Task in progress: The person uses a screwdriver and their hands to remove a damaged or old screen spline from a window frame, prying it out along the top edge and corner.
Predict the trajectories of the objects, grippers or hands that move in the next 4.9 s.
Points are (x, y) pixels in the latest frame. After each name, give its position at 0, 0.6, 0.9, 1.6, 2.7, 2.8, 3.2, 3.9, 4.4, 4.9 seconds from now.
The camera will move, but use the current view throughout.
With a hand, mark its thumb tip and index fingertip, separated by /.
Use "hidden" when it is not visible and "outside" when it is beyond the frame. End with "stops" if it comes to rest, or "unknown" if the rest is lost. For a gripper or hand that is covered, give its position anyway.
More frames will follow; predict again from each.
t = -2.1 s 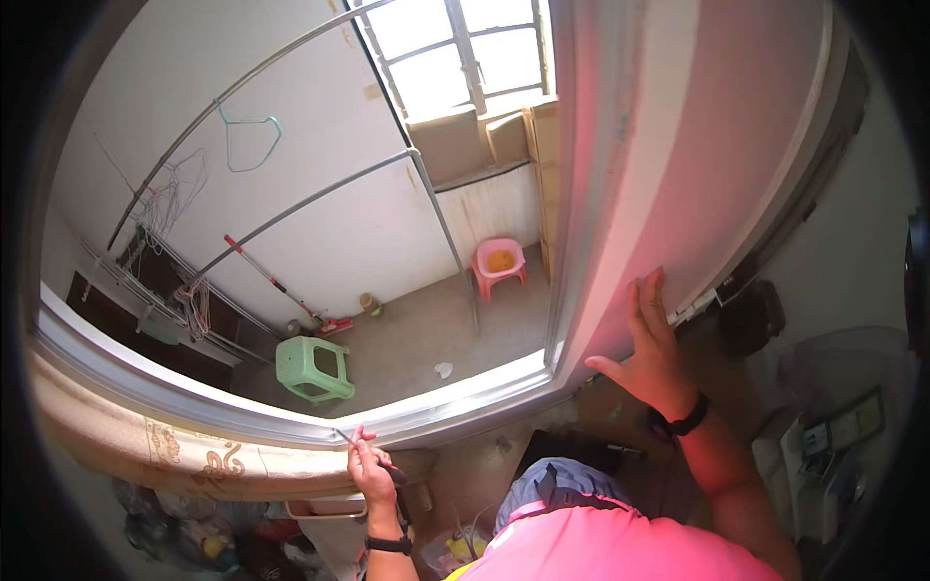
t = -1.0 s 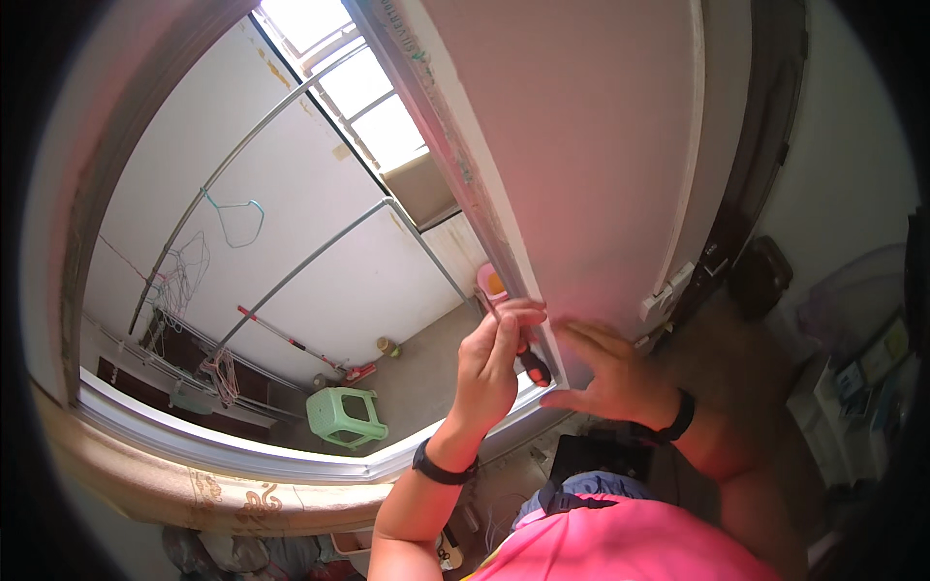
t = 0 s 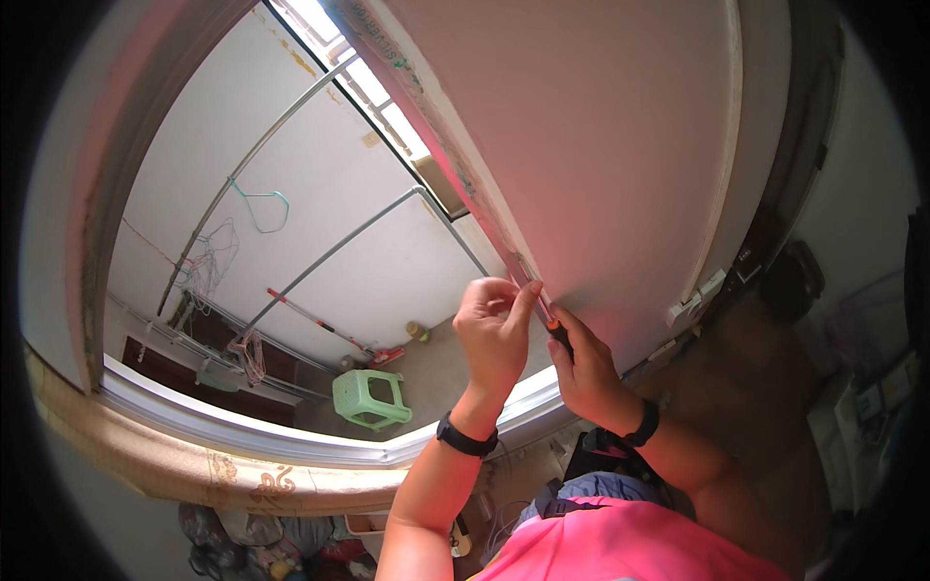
screwdriver with black and orange handle: (548, 314) (547, 314) (546, 310) (553, 318) (551, 306) (550, 295) (553, 308) (550, 289) stops
left hand: (525, 284)/(510, 275) (549, 301)/(549, 317) (546, 299)/(549, 315) (554, 308)/(553, 323) (551, 296)/(554, 307) (551, 289)/(559, 302) (553, 301)/(558, 312) (548, 283)/(553, 296) (546, 287)/(550, 299) (550, 279)/(553, 295)
right hand: (549, 346)/(554, 309) (550, 345)/(559, 324) (548, 340)/(556, 318) (552, 346)/(561, 330) (555, 336)/(562, 319) (554, 330)/(561, 312) (557, 340)/(562, 324) (549, 324)/(556, 306) stops

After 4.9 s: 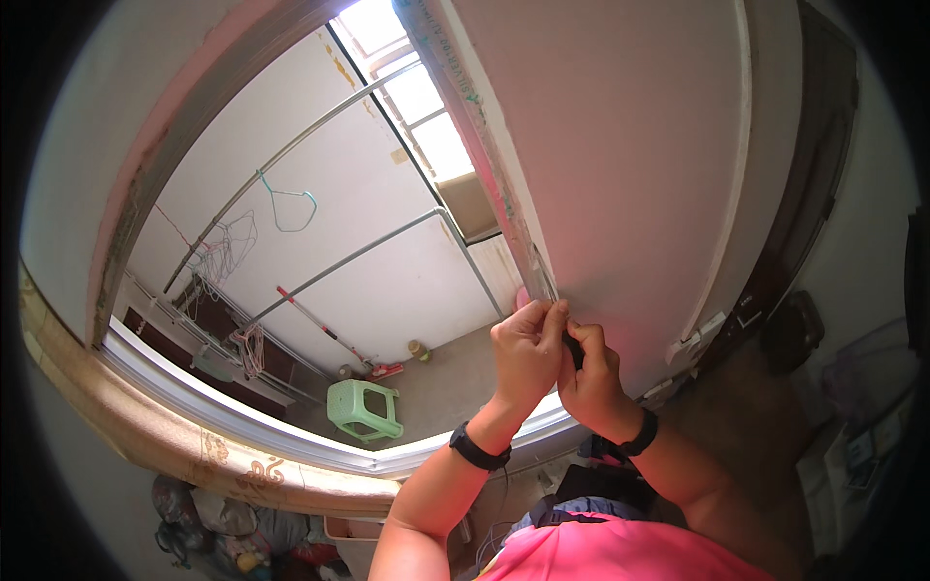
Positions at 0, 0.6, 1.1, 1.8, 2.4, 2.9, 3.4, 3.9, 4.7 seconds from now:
screwdriver with black and orange handle: (561, 309) (557, 296) (540, 216) (558, 296) (563, 318) (608, 406) (624, 441) (623, 446) (662, 427)
strip of protective film with green print: (472, 102) (472, 102) (472, 102) (472, 102) (472, 102) (461, 108) (467, 154) (458, 150) (442, 109)
left hand: (563, 303)/(565, 318) (555, 286)/(558, 306) (537, 199)/(547, 229) (558, 286)/(561, 305) (553, 303)/(556, 312) (527, 282)/(527, 268) (494, 258)/(503, 258) (459, 192)/(463, 197) (407, 85)/(418, 90)
right hand: (556, 344)/(567, 327) (551, 333)/(559, 314) (542, 258)/(552, 236) (555, 330)/(565, 316) (562, 349)/(574, 328) (607, 431)/(619, 408) (623, 465)/(633, 446) (621, 468)/(632, 451) (660, 451)/(670, 435)

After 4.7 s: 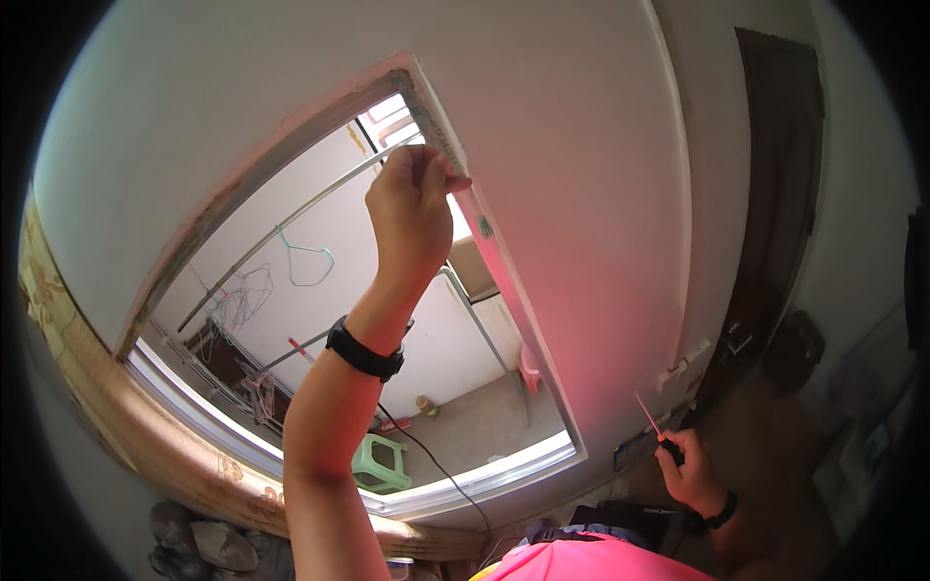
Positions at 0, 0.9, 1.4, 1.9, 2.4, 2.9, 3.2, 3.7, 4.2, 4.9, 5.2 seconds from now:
screwdriver with black and orange handle: (658, 433) (823, 263) (661, 196) (615, 282) (578, 278) (572, 286) (584, 284) (564, 274) (561, 270) (570, 274) (574, 274)
strip of protective film with green print: (462, 177) (468, 145) (468, 181) (469, 192) (478, 186) (473, 176) (446, 145) (433, 122) (448, 155) (451, 163) (443, 153)
left hand: (438, 159)/(444, 163) (453, 128)/(453, 128) (474, 224)/(461, 193) (483, 237)/(472, 231) (481, 229)/(487, 220) (479, 204)/(478, 200) (456, 174)/(454, 171) (429, 119)/(425, 118) (445, 196)/(449, 152) (454, 199)/(458, 181) (442, 186)/(455, 170)
right hand: (659, 455)/(667, 439) (825, 286)/(826, 274) (676, 225)/(670, 202) (634, 308)/(628, 287) (593, 311)/(590, 287) (582, 320)/(584, 292) (595, 316)/(597, 287) (575, 303)/(576, 278) (573, 301)/(572, 276) (580, 302)/(581, 278) (586, 300)/(587, 276)

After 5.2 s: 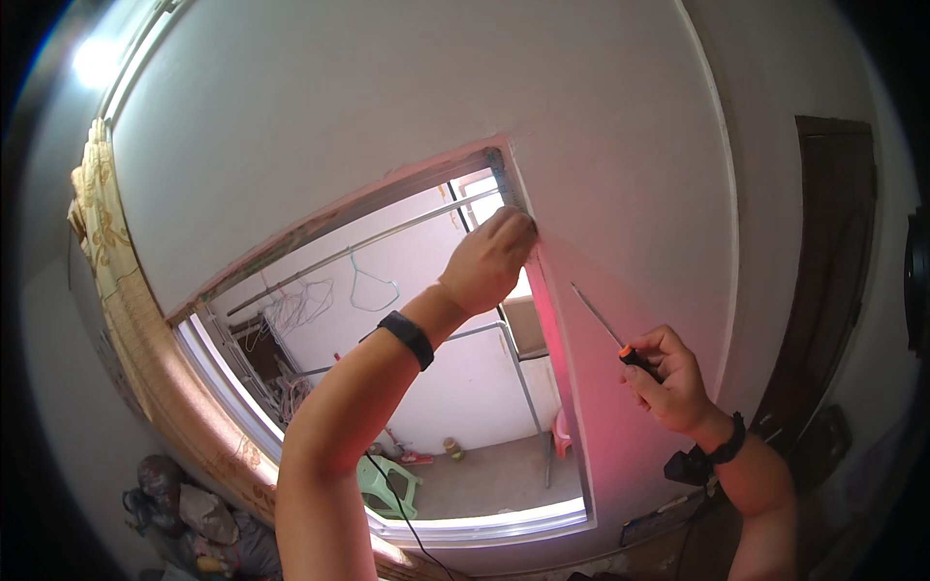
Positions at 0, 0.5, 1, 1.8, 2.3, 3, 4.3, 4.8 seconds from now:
screwdriver with black and orange handle: (622, 346) (618, 344) (578, 371) (619, 372) (603, 378) (610, 373) (609, 383) (612, 380)
strip of protective film with green print: (523, 218) (477, 155) (487, 145) (509, 154) (438, 282) (442, 580) outside (443, 580)
left hand: (519, 249)/(533, 236) (460, 146)/(466, 146) (485, 131)/(495, 138) (497, 186)/(497, 183) (446, 304)/(455, 294) (448, 571)/(442, 568) (431, 573)/(434, 570) (430, 574)/(433, 569)
right hand: (629, 370)/(634, 349) (621, 375)/(624, 352) (583, 399)/(586, 379) (619, 399)/(625, 378) (602, 410)/(608, 387) (611, 402)/(615, 364) (610, 412)/(614, 378) (612, 413)/(616, 377)

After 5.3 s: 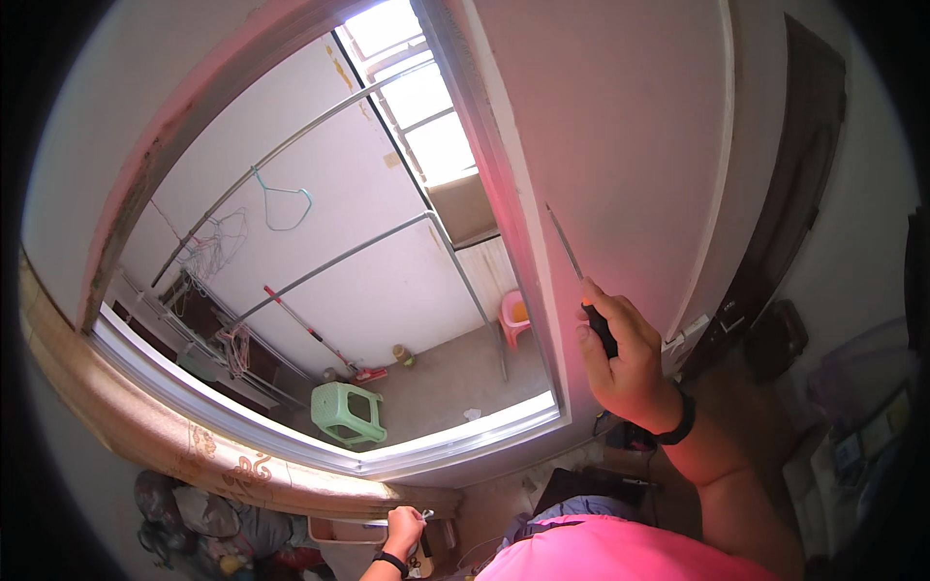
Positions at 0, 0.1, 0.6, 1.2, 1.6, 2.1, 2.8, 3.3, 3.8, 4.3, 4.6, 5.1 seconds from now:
screwdriver with black and orange handle: (584, 288) (591, 291) (561, 333) (577, 390) (587, 403) (589, 409) (612, 416) (616, 414) (610, 409) (608, 399) (598, 373) (531, 264)
left hand: (425, 523)/(421, 521) (433, 523)/(422, 521) (452, 444)/(441, 434) (526, 305)/(525, 291) (527, 298)/(527, 288) (523, 321)/(532, 315) (528, 319)/(520, 322) (534, 353)/(523, 342) (497, 209)/(496, 190) (497, 200)/(502, 195) (480, 170)/(487, 163) (482, 216)/(456, 205)
right hand: (588, 331)/(586, 282) (593, 335)/(593, 286) (566, 367)/(565, 332) (584, 417)/(582, 384) (593, 433)/(592, 397) (596, 439)/(594, 403) (615, 443)/(616, 407) (620, 444)/(620, 409) (614, 440)/(614, 407) (613, 429)/(611, 395) (606, 402)/(602, 363) (537, 317)/(534, 256)

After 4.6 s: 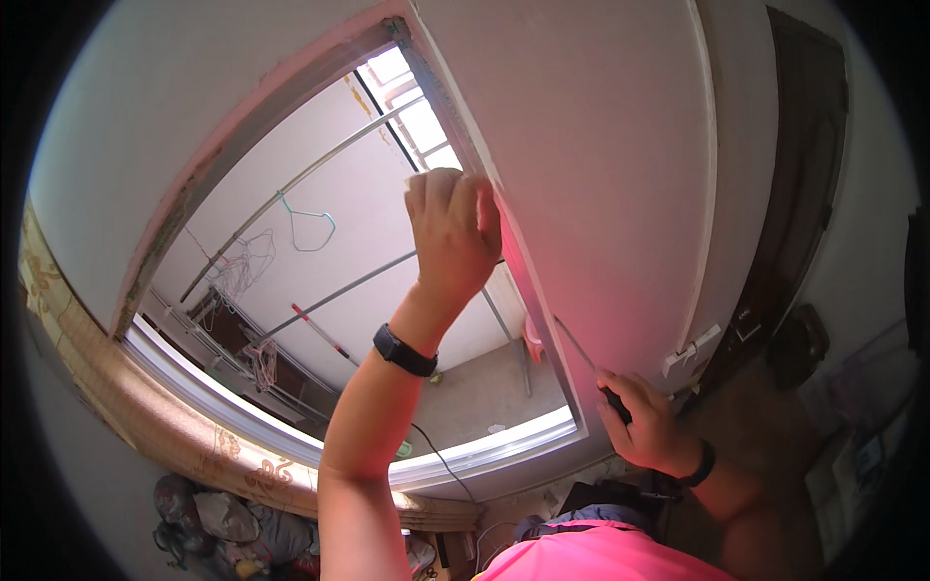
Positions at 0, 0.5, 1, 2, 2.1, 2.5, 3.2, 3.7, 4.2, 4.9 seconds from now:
screwdriver with black and orange handle: (599, 376) (532, 276) (536, 279) (533, 259) (540, 287) (536, 274) (544, 303) (555, 323) (564, 371) (574, 408)
thin translucent edge strip: hidden hidden (510, 226) (510, 226) (515, 246) (512, 249) (522, 269) (526, 288) (547, 337) (563, 383)
left hand: (483, 193)/(487, 187) (488, 233)/(466, 224) (533, 264)/(504, 261) (532, 247)/(502, 248) (540, 273)/(510, 272) (534, 261)/(508, 263) (544, 291)/(509, 290) (553, 310)/(532, 315) (564, 360)/(549, 364) (573, 396)/(565, 407)
right hand: (608, 404)/(601, 367) (539, 324)/(532, 269) (546, 324)/(539, 273) (544, 309)/(536, 255) (549, 328)/(543, 280) (542, 317)/(537, 268) (548, 342)/(546, 299) (558, 358)/(556, 319) (567, 396)/(568, 363) (572, 431)/(575, 403)

